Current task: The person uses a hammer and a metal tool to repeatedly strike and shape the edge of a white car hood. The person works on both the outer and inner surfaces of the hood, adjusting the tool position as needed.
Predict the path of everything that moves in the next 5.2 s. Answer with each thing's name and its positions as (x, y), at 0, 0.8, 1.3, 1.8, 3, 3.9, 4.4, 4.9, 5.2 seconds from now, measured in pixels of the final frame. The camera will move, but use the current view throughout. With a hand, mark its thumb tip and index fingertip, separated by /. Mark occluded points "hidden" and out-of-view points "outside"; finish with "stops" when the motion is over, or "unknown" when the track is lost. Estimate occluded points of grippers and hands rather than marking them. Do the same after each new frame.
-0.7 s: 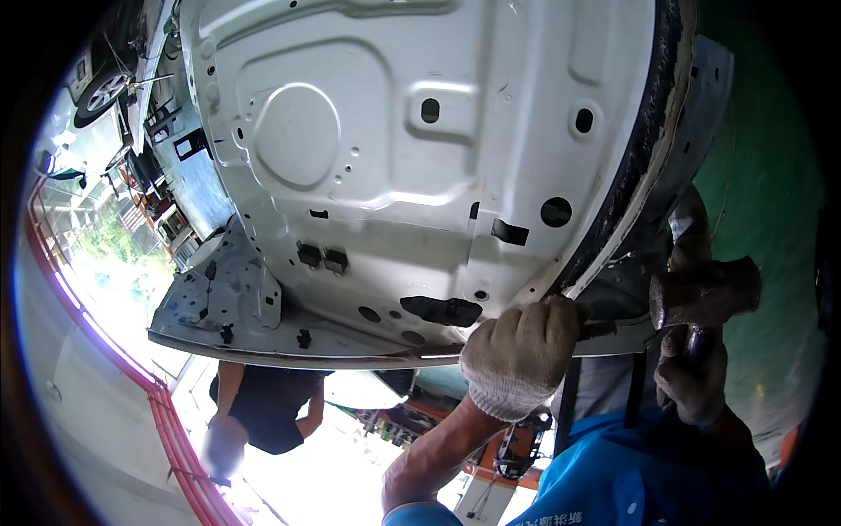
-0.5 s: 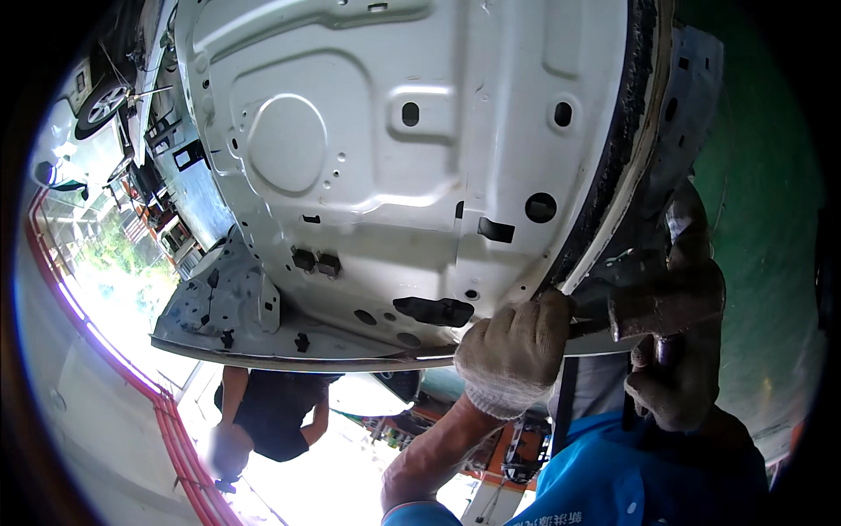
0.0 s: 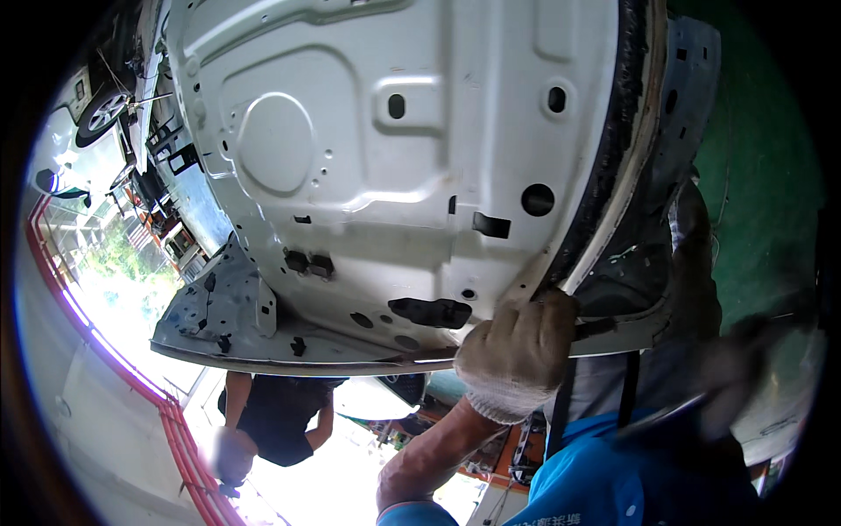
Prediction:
steel club hammer: (749, 352) (750, 264) (650, 316) (743, 264) (756, 252) (745, 217) (713, 191) (704, 255) (741, 247)
flat metal chisel: (515, 342) (514, 353) (504, 354) (513, 357) (466, 337) (444, 327) (439, 331) (461, 351) (465, 351)
left hand: (556, 309)/(547, 304) (569, 315)/(554, 308) (564, 314)/(550, 312) (583, 326)/(562, 315) (523, 286)/(492, 276) (498, 276)/(473, 275) (476, 282)/(466, 280) (536, 304)/(509, 290) (540, 312)/(512, 296)
right hand: (671, 362)/(663, 346) (715, 308)/(721, 294) (636, 385)/(636, 344) (701, 327)/(711, 294) (718, 281)/(706, 257) (770, 237)/(742, 229) (755, 280)/(712, 249) (660, 324)/(659, 272) (723, 306)/(714, 263)

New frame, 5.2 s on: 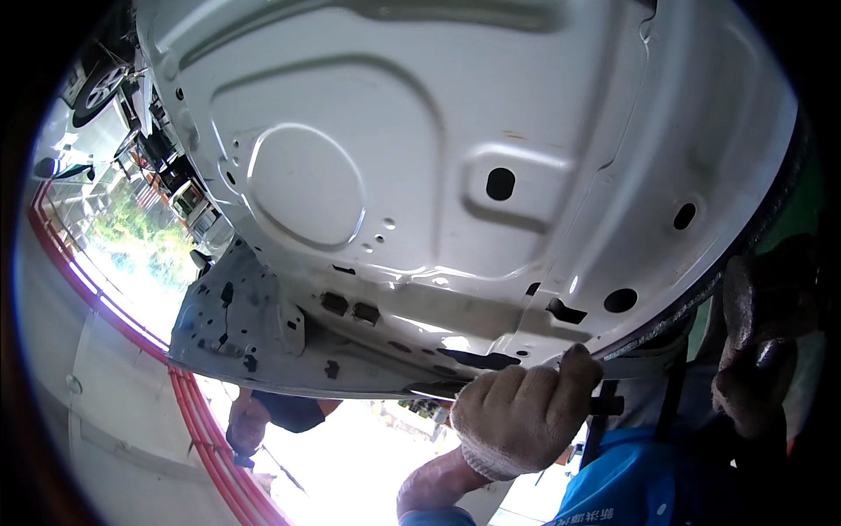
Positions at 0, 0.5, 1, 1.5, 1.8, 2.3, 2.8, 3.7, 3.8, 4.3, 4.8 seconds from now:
steel club hammer: (773, 326) (694, 373) (663, 388) (789, 321) (775, 331) (660, 411) (663, 400) (765, 337) (769, 334) (780, 316) (701, 331)
flat metal chisel: (518, 397) (505, 390) (507, 385) (527, 394) (508, 402) (497, 407) (496, 402) (507, 419) (504, 419) (494, 404) (478, 399)
left hand: (595, 366)/(575, 351) (575, 352)/(554, 340) (570, 350)/(551, 345) (598, 365)/(587, 356) (577, 373)/(558, 368) (573, 375)/(554, 367) (577, 358)/(561, 358) (606, 388)/(592, 379) (598, 383)/(584, 375) (572, 362)/(553, 352) (559, 371)/(539, 359)
right hand: (741, 374)/(746, 328) (667, 438)/(664, 396) (677, 411)/(688, 363) (776, 345)/(754, 346) (774, 345)/(760, 346) (646, 444)/(651, 407) (657, 428)/(664, 375) (768, 358)/(746, 339) (769, 357)/(747, 338) (780, 335)/(759, 325) (701, 398)/(689, 366)

